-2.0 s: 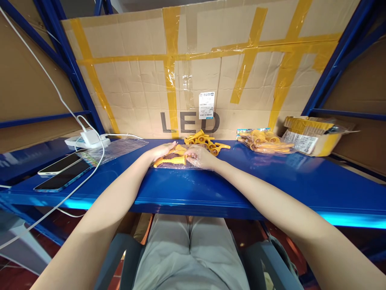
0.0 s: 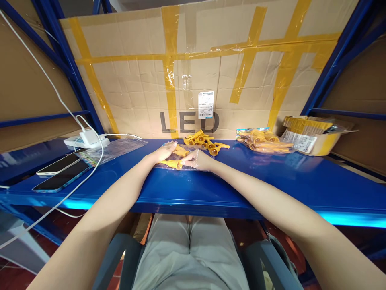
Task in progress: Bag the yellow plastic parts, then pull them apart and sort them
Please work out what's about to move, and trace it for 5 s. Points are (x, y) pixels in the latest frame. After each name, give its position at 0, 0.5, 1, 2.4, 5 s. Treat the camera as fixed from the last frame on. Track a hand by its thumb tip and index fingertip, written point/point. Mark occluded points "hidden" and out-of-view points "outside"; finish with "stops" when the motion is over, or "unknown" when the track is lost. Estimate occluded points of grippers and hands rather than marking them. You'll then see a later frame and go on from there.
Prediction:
yellow plastic part: (218, 147) (218, 147) (218, 147) (218, 147) (191, 154)
left hand: (179, 142)/(179, 144) (178, 144)/(177, 143) (180, 144)/(180, 139) (172, 143)/(172, 141) (172, 139)/(171, 141)
right hand: (178, 164)/(179, 165) (182, 165)/(178, 167) (182, 165)/(175, 165) (227, 150)/(221, 144) (193, 159)/(195, 161)

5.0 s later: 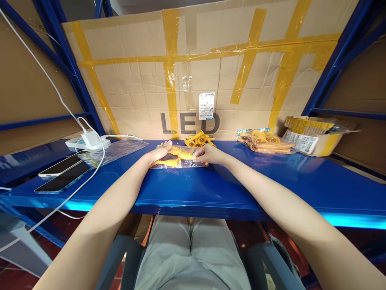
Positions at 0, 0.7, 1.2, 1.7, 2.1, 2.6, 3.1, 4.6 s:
yellow plastic part: (192, 155) (186, 159) (183, 160) (183, 160) (183, 160) hidden hidden hidden
right hand: (194, 160)/(196, 162) (191, 157)/(189, 155) (193, 164)/(189, 159) (192, 160)/(187, 153) (191, 162)/(187, 154) (207, 141)/(205, 137) (212, 151)/(206, 144) (221, 154)/(218, 150)

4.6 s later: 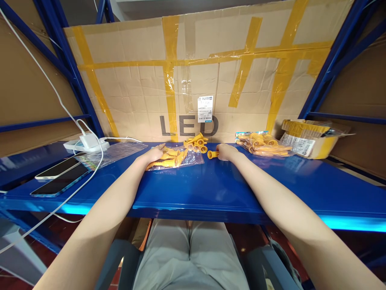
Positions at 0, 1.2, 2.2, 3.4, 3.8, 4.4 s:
yellow plastic part: (214, 154) (200, 158) (196, 161) (188, 164) (188, 164) hidden
right hand: (220, 157)/(216, 153) (199, 163)/(195, 160) (194, 164)/(194, 160) (193, 160)/(189, 154) (196, 156)/(197, 154) (185, 153)/(187, 157)

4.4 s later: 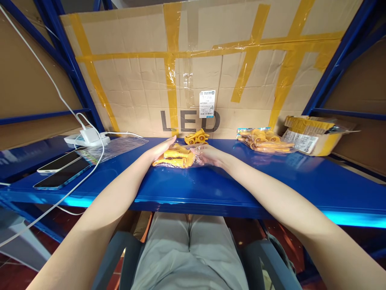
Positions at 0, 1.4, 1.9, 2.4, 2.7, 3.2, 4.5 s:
clear plastic bag of yellow parts: (178, 157) (174, 154) (173, 155) (187, 159) (194, 162) (193, 164) (193, 169)
left hand: (178, 136)/(180, 138) (175, 144)/(170, 139) (169, 148)/(170, 146) (179, 144)/(178, 145) (185, 150)/(180, 144) (180, 147)/(179, 142) (178, 148)/(177, 145)
right hand: (186, 149)/(188, 153) (186, 146)/(188, 153) (195, 146)/(196, 149) (211, 141)/(210, 143) (207, 143)/(210, 145) unknown

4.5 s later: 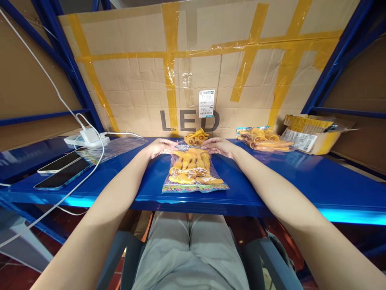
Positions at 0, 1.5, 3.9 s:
clear plastic bag of yellow parts: (193, 168) (187, 167) (265, 130)
left hand: (177, 148)/(177, 145) (169, 147)/(174, 151) (171, 140)/(175, 138)
right hand: (204, 148)/(203, 145) (193, 146)/(206, 152) (263, 130)/(286, 124)

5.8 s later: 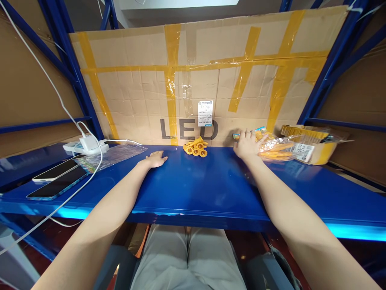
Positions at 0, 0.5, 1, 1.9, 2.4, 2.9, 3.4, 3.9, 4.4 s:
bunch of yellow plastic parts: (195, 147) (195, 147) (195, 144) (207, 146) (208, 148) (206, 147) (207, 149) (209, 152) (209, 152)
empty clear plastic bag: (112, 156) (114, 156) (138, 155) (154, 152) (152, 152) (153, 152) (154, 153) (154, 152) (149, 153)
yellow plastic part: hidden hidden hidden hidden hidden (214, 142) (210, 141) (198, 141) (195, 144)
left hand: (167, 157)/(164, 153) (147, 154)/(140, 154) (167, 159)/(164, 158) (162, 153)/(162, 155) (170, 158)/(166, 156) (169, 157)/(168, 158) (170, 158)/(169, 158) (170, 159)/(168, 159) (167, 160)/(164, 158)
right hand: (236, 142)/(240, 131) (206, 148)/(205, 138) (183, 153)/(183, 150) (209, 152)/(207, 155) (211, 155)/(211, 152) (210, 144)/(211, 140) (213, 142)/(210, 134) (199, 142)/(201, 138) (198, 146)/(201, 146)

